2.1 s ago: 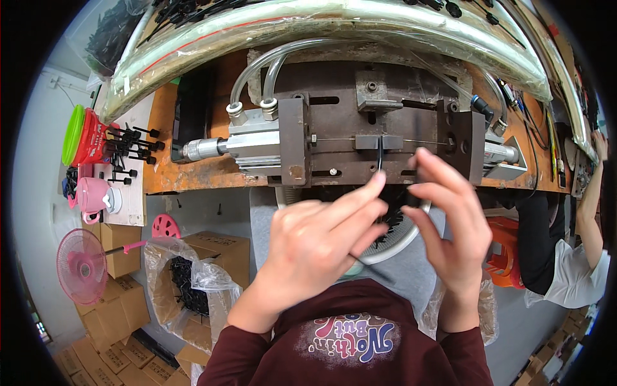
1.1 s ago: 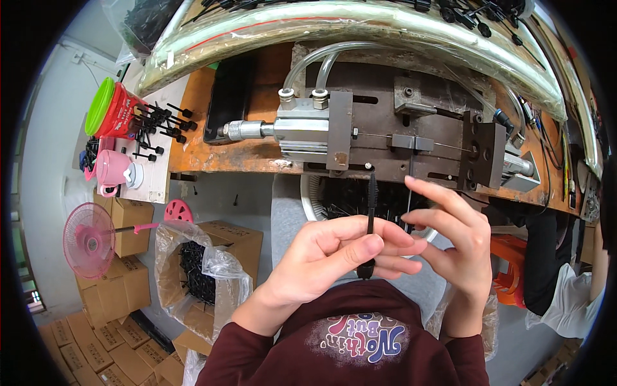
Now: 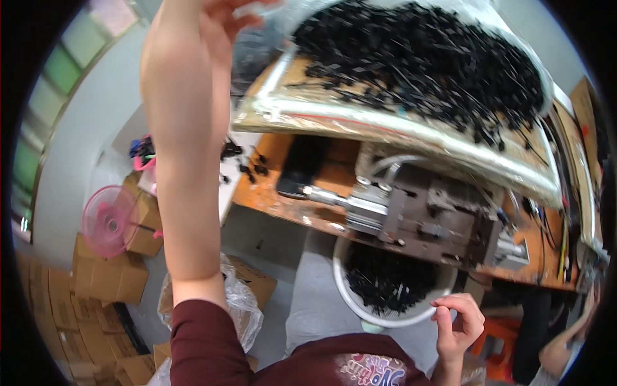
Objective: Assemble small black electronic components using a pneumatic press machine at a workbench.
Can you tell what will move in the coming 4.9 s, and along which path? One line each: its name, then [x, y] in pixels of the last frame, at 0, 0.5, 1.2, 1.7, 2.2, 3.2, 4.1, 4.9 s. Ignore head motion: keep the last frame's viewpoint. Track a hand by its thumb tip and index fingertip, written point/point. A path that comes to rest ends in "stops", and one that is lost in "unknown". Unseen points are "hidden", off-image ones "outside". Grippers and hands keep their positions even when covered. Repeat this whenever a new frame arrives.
black mascara wand: hidden hidden hidden hidden hidden [436, 241] [430, 228] [402, 318]
black mascara wand: hidden hidden hidden hidden hidden [445, 242] [473, 259] [434, 255]
black mascara wand: hidden hidden hidden [477, 128] [487, 134] [456, 248] [480, 259] [444, 256]
left hand: outside [452, 139]/[456, 125] [475, 180]/[474, 164] [419, 278]/[425, 261] [421, 268]/[425, 255] [434, 289]/[440, 262] [417, 269]/[423, 255] [422, 295]/[433, 273]

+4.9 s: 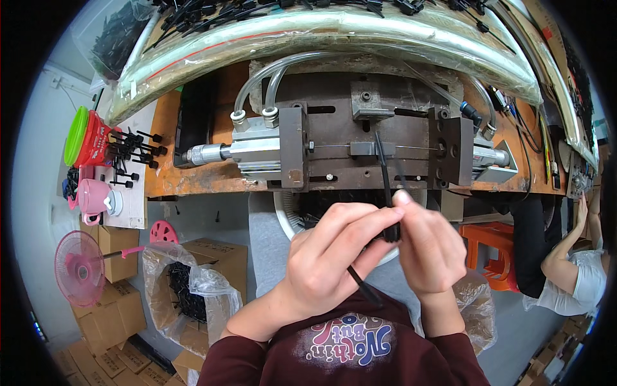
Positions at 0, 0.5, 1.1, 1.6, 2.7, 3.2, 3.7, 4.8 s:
black mascara wand: [361, 283] [389, 239] [349, 260] [275, 264] [190, 288] [45, 139] hidden [310, 334]
black mascara wand: [387, 185] [376, 144] [375, 164] [351, 207] hidden hidden hidden hidden
black mascara wand: [402, 183] [466, 205] [423, 199] [374, 146] hidden hidden hidden hidden
left hand: [384, 243]/[389, 212] [367, 207]/[373, 188] [368, 226]/[373, 204] [339, 264]/[345, 244] [242, 240]/[220, 217] [65, 110]/[67, 108] [157, 160]/[146, 160] [361, 311]/[372, 292]
right hand: [396, 219]/[409, 194] [427, 232]/[465, 208] [409, 240]/[419, 226] [378, 204]/[379, 189] [547, 121]/[522, 104] [461, 201]/[461, 178] [416, 225]/[418, 212] [411, 216]/[393, 225]

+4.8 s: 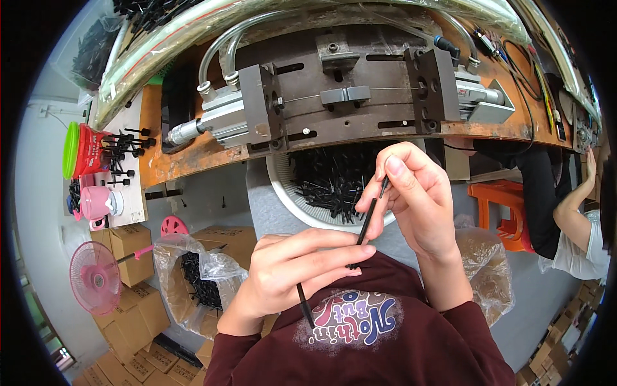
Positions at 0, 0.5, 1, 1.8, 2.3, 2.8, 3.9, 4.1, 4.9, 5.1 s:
black mascara wand: [303, 299] [313, 309] [314, 313] [311, 311] [352, 248] [386, 186] [396, 204] [395, 209] [389, 239] [326, 198]
black mascara wand: [367, 220] [380, 204] [380, 207] [378, 210] [381, 186] [350, 92] hidden hidden hidden hidden
left hand: [356, 271]/[365, 248] [357, 270]/[362, 252] [353, 268]/[358, 256] [351, 267]/[357, 256] [350, 239]/[361, 221] [358, 155]/[357, 135] [376, 260]/[381, 232] [376, 266]/[380, 240] [373, 286]/[378, 276] [305, 258]/[295, 250]
right hand: [397, 158]/[379, 171] [400, 158]/[379, 170] [399, 166]/[379, 167] [395, 180]/[377, 185] [379, 189]/[367, 173] [399, 190]/[393, 178] [427, 163]/[399, 167] [427, 165]/[395, 169] [409, 190]/[392, 193] [421, 155]/[397, 128]

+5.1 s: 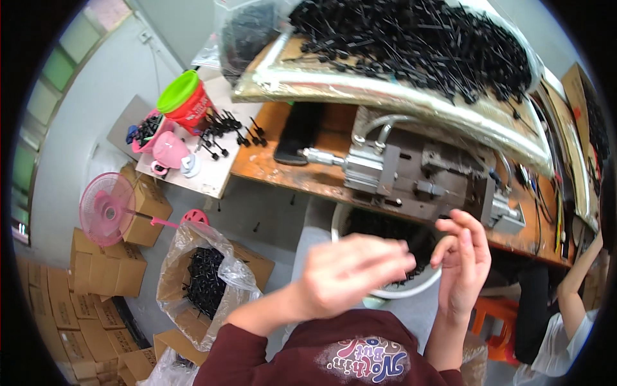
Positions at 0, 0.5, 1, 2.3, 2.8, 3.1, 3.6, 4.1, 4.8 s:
black mascara wand: hidden hidden hidden [432, 113] [427, 187] [429, 187] [429, 193] hidden hidden
bunch of black mascara wands: hidden hidden hidden [460, 92] [485, 97] [503, 154] [469, 222] [468, 222] [475, 245]
black mascara wand: hidden hidden hidden hidden hidden hidden hidden [451, 229] [429, 185]
left hand: [392, 268]/[401, 255] outside [433, 81]/[430, 67] [427, 150]/[435, 125] [416, 232]/[425, 216] [419, 228]/[424, 216] [426, 241]/[441, 218] [424, 260]/[434, 239] [417, 229]/[420, 218]
right hand: [464, 233]/[455, 216] [454, 256]/[451, 247] [431, 259]/[427, 252] [466, 104]/[464, 94] [481, 100]/[490, 102] [497, 149]/[489, 146] [469, 212]/[460, 214] [464, 221]/[453, 220] [459, 246]/[463, 233]

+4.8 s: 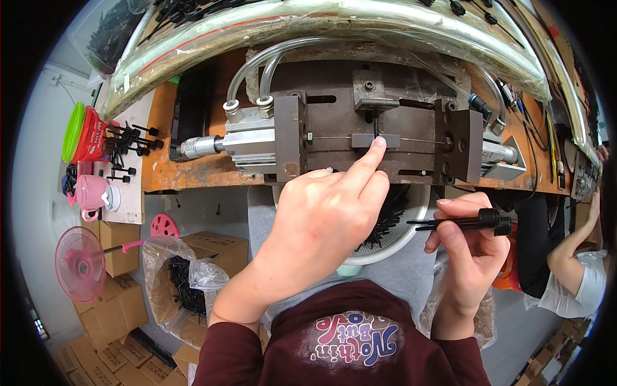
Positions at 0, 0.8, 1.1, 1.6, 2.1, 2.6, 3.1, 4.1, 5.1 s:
bunch of black mascara wands: [463, 223] [461, 237] [473, 223] [424, 191] [379, 154] [379, 137] hidden hidden hidden
black mascara wand: hidden [382, 154] [377, 139] [376, 136] hidden hidden hidden hidden hidden
bunch of black mascara wands: hidden hidden hidden hidden hidden hidden hidden outside [479, 173]
left hand: [371, 201]/[370, 187] [376, 229]/[386, 203] [372, 201]/[377, 181] [371, 200]/[375, 180] [366, 280]/[362, 255] [371, 281]/[368, 268] [367, 285]/[365, 277] [363, 306]/[367, 269] [370, 239]/[382, 215]
right hand: [438, 225]/[442, 205] [434, 218]/[448, 185] [455, 284]/[477, 182] [404, 238]/[416, 224] [378, 204]/[380, 189] [379, 201]/[381, 184] outside unknown

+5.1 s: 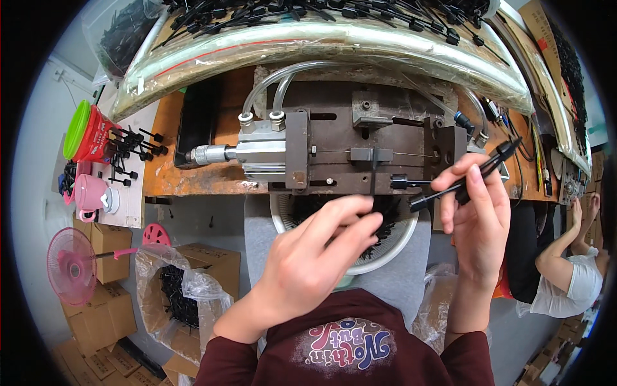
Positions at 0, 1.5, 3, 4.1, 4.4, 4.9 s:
bunch of black mascara wands: [463, 181] [466, 205] [468, 252] [461, 235] [440, 228] [371, 156]
black mascara wand: hidden hidden hidden [372, 152] [372, 167] hidden
left hand: [367, 242]/[378, 220] [371, 215]/[371, 198] [366, 210]/[372, 190] [371, 209]/[372, 191] [397, 260]/[413, 238] [366, 214]/[371, 197]
right hand: [475, 169]/[458, 165] [487, 189]/[470, 192] [453, 209]/[455, 185] [481, 222]/[426, 210] [443, 209]/[421, 229] [443, 128]/[453, 124]

